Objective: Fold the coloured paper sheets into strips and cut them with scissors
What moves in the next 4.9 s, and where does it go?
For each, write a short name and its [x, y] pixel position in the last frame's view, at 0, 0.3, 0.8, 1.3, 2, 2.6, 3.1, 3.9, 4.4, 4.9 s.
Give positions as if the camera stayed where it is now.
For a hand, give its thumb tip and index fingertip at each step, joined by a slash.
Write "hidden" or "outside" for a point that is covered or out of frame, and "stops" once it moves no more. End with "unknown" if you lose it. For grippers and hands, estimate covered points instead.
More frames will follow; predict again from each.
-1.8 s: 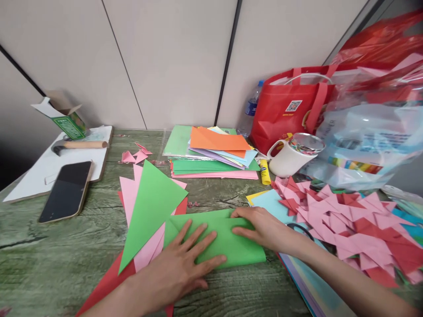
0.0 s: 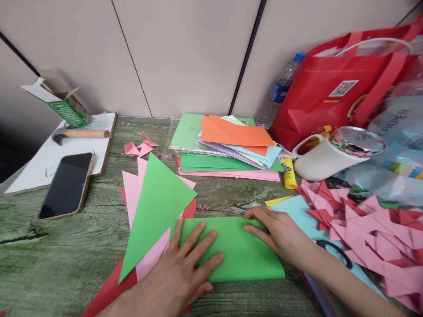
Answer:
left hand: [207, 280]/[225, 259] [205, 282]/[220, 254] stops
right hand: [247, 226]/[245, 223] [245, 225]/[245, 222] [245, 224]/[246, 222] [245, 223]/[246, 221] [245, 224]/[250, 220] [253, 220]/[256, 218] [254, 219]/[261, 216] [253, 220]/[258, 218] stops

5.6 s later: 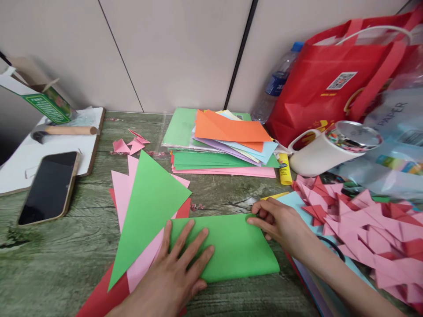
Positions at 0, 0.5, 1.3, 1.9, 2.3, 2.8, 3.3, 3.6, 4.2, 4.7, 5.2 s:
green paper sheet: [220, 247] [220, 247] [220, 248] [220, 259] [220, 259] [226, 261] [225, 256] [221, 263] [217, 265] [214, 266] [221, 228]
green paper sheet: [148, 205] [148, 205] [148, 205] [148, 205] [148, 205] [148, 205] [148, 205] [148, 205] [148, 205] [148, 196] [147, 196]
left hand: [195, 273]/[212, 249] [199, 276]/[212, 249] [220, 267]/[217, 244] [217, 278]/[219, 246] [220, 291]/[217, 254] [222, 292]/[220, 254] [228, 288]/[220, 249] [202, 299]/[208, 263] [165, 300]/[185, 258] [163, 223]/[161, 198] [157, 224]/[157, 207]
right hand: [248, 218]/[253, 219] [248, 219]/[254, 219] [249, 219]/[237, 222] [226, 262]/[223, 252] [225, 285]/[224, 285] [276, 278]/[275, 287] [278, 278]/[279, 284] [279, 278]/[277, 284] [278, 278]/[277, 282] [266, 290]/[244, 287] [290, 211]/[265, 214]

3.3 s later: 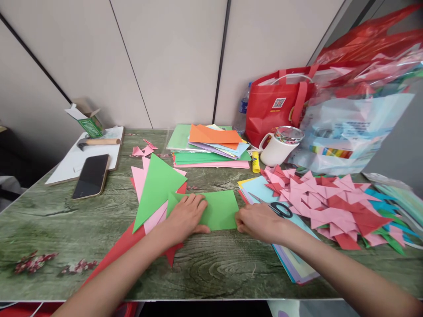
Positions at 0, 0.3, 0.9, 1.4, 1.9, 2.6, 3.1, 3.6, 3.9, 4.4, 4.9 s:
green paper sheet: [208, 210] [204, 212] [202, 213] [200, 212] [202, 182] [220, 133] stops
green paper sheet: [157, 185] [157, 185] [157, 185] [158, 178] [157, 179] [155, 181] [155, 180] [153, 181] [154, 180] [153, 183] [168, 189]
left hand: [211, 233]/[206, 210] [192, 236]/[196, 215] [169, 238]/[182, 211] [168, 196]/[166, 180] [163, 197]/[163, 187] [163, 198]/[165, 191] [168, 198]/[166, 190] [166, 196]/[165, 188] [168, 197]/[165, 186] [165, 192]/[150, 168] [146, 179]/[130, 166]
right hand: [244, 225]/[246, 231] [244, 225]/[245, 232] [244, 226]/[245, 231] [233, 228]/[219, 228] [231, 165]/[222, 171] [227, 151]/[218, 151] [197, 181]/[187, 179] [186, 180]/[175, 175] [179, 176]/[179, 172] [161, 176]/[168, 172] [207, 174]/[204, 161]

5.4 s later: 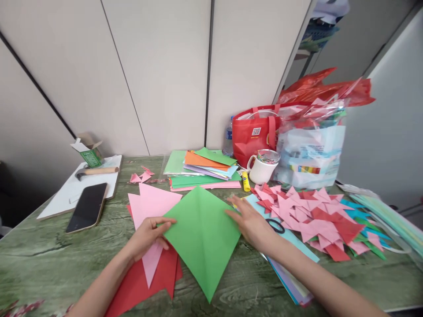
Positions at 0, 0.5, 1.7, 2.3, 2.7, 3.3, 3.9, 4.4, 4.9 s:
green paper sheet: [203, 233] [211, 232] [206, 227] [208, 227] [210, 227] [210, 224] [209, 232] stops
left hand: [176, 223]/[178, 223] [181, 258]/[190, 236] [181, 230]/[188, 214] [201, 258]/[215, 237] [200, 256]/[211, 234] [196, 244]/[205, 229] [203, 259]/[211, 247] [197, 256]/[212, 241] [197, 255]/[211, 241]
right hand: [242, 224]/[225, 216] [222, 303]/[206, 250] unknown

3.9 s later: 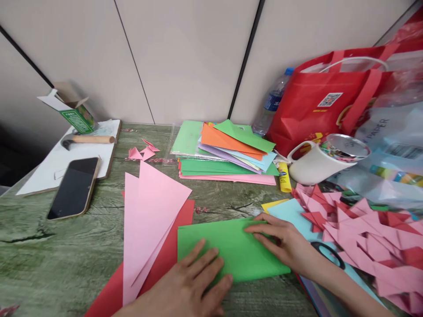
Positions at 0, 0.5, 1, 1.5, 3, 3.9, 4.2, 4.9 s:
left hand: [221, 303]/[233, 282] [210, 285]/[233, 269] [210, 284]/[231, 268] [205, 282]/[222, 262] [203, 283]/[223, 262] stops

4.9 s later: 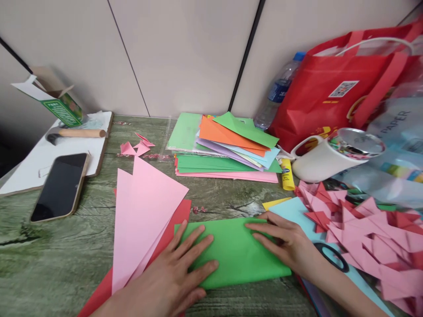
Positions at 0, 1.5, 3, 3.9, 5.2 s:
green paper sheet: [229, 252] [227, 250] [227, 253] [227, 256] [220, 258]
left hand: [199, 287]/[221, 266] [198, 281]/[220, 264] [227, 277]/[225, 243] [222, 299]/[205, 267] [170, 218]/[165, 190]
right hand: [257, 234]/[244, 228] [260, 224]/[257, 224] [240, 268]/[233, 252] [272, 289]/[274, 293] [276, 289]/[257, 286]

